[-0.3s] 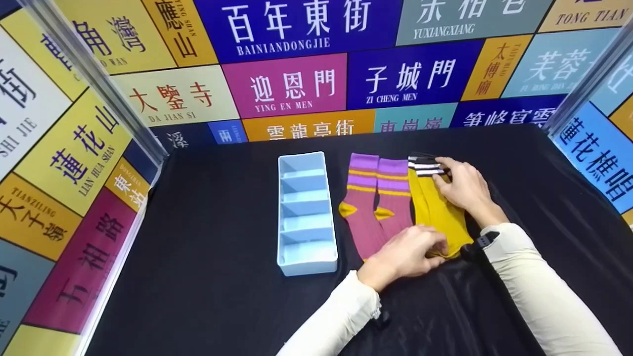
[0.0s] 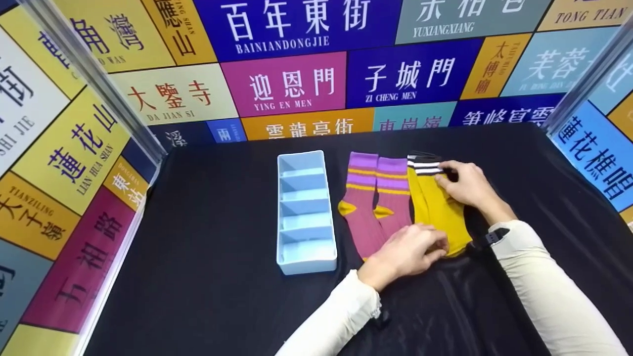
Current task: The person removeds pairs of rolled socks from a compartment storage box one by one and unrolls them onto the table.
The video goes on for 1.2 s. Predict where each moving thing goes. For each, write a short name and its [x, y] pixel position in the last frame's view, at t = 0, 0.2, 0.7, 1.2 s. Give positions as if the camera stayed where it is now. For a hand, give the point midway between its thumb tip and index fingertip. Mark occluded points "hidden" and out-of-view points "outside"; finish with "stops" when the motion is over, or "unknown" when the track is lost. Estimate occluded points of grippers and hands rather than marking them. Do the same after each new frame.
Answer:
yellow sock with black-and-white striped cuff: [441, 207] [442, 207] [445, 208] [462, 210]
left hand: [452, 248] [453, 249] [460, 252] [472, 254]
right hand: [444, 167] [452, 171] [458, 175] [471, 176]

